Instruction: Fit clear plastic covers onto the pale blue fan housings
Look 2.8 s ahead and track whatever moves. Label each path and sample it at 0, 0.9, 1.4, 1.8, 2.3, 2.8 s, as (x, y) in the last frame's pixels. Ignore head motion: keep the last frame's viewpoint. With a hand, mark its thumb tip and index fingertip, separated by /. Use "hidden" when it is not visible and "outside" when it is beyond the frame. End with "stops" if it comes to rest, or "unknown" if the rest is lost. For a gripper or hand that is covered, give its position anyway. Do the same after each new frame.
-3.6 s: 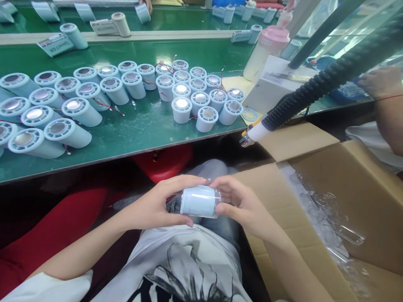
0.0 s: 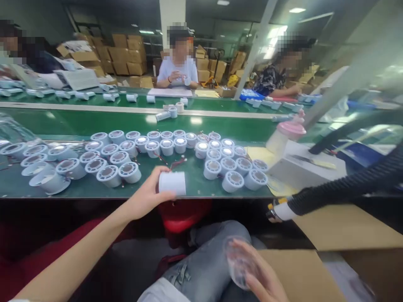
pale blue fan housing: (172, 184) (218, 247) (222, 254) (224, 263) (226, 265) (226, 266)
clear plastic cover: (239, 263) (229, 255) (232, 259) (234, 267) (235, 270) (234, 271)
left hand: (177, 192)/(173, 175) (222, 278)/(226, 237) (223, 266)/(226, 232) (221, 297)/(235, 241) stops
right hand: (246, 272)/(235, 244) (234, 251)/(240, 267) (236, 282)/(231, 255) (238, 297)/(238, 256) (244, 287)/(239, 252) (244, 259)/(237, 257)

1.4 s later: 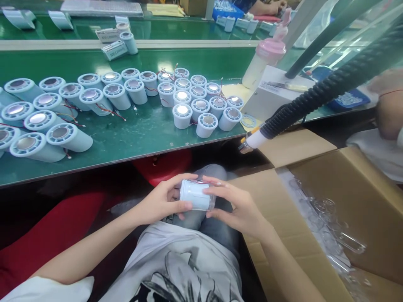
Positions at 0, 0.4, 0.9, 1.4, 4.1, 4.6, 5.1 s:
pale blue fan housing: (195, 195) (196, 201) (197, 202) (198, 203) (152, 59) stops
clear plastic cover: (203, 196) (204, 202) (204, 204) (204, 204) hidden hidden hidden
pale blue fan housing: (117, 96) (117, 96) (117, 96) (117, 96) hidden hidden (170, 174)
left hand: (194, 205)/(197, 177) (193, 227)/(204, 181) (193, 228)/(203, 183) (193, 227)/(204, 183) (123, 68)/(116, 65) (116, 102)/(107, 93) (160, 161)/(182, 169)
right hand: (207, 211)/(201, 193) (208, 221)/(207, 192) (212, 215)/(208, 189) (212, 193)/(208, 193) unknown

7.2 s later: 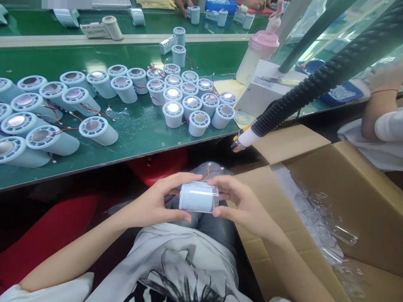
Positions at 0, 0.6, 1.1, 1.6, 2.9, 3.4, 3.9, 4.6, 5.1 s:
pale blue fan housing: (196, 196) (197, 199) (199, 202) (196, 195) hidden (174, 56) stops
pale blue fan housing: (98, 130) (98, 130) (98, 130) (98, 130) (98, 130) (98, 130) (150, 159) (191, 184) (198, 189)
right hand: (210, 212)/(208, 186) (213, 189)/(208, 186) (213, 177)/(201, 200) (219, 194)/(210, 185) unknown

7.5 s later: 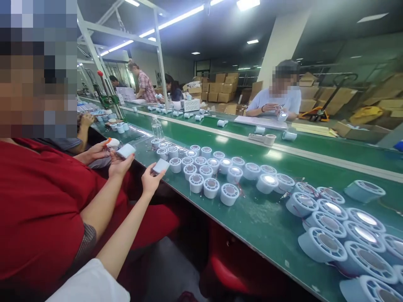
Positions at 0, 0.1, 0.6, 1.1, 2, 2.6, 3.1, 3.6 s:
pale blue fan housing: (229, 194) (229, 194) (229, 194) (258, 224) outside outside outside outside
left hand: (162, 167)/(158, 163) (160, 165)/(157, 162) (192, 167)/(190, 163) (272, 218)/(263, 219) outside outside outside outside

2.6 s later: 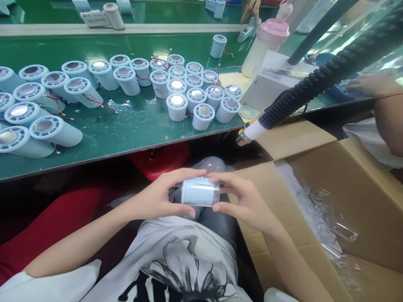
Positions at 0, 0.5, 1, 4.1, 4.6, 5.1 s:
pale blue fan housing: (198, 192) (200, 193) (200, 195) outside outside outside
left hand: (195, 217)/(206, 172) (195, 216)/(207, 173) (193, 217)/(209, 174) outside outside outside
right hand: (211, 205)/(209, 181) (214, 194)/(211, 180) (216, 179)/(211, 185) unknown

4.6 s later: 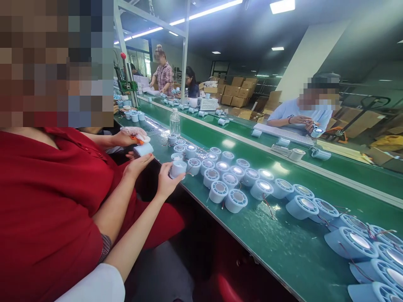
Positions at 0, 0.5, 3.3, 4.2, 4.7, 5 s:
pale blue fan housing: (177, 157) (177, 157) (171, 159) (187, 155) (187, 155) hidden
pale blue fan housing: (237, 174) (237, 174) (237, 174) (268, 201) (294, 224) outside
left hand: (182, 173)/(177, 164) (173, 162)/(170, 158) (158, 153)/(156, 150) (267, 179)/(272, 173) (343, 231)/(342, 248) outside

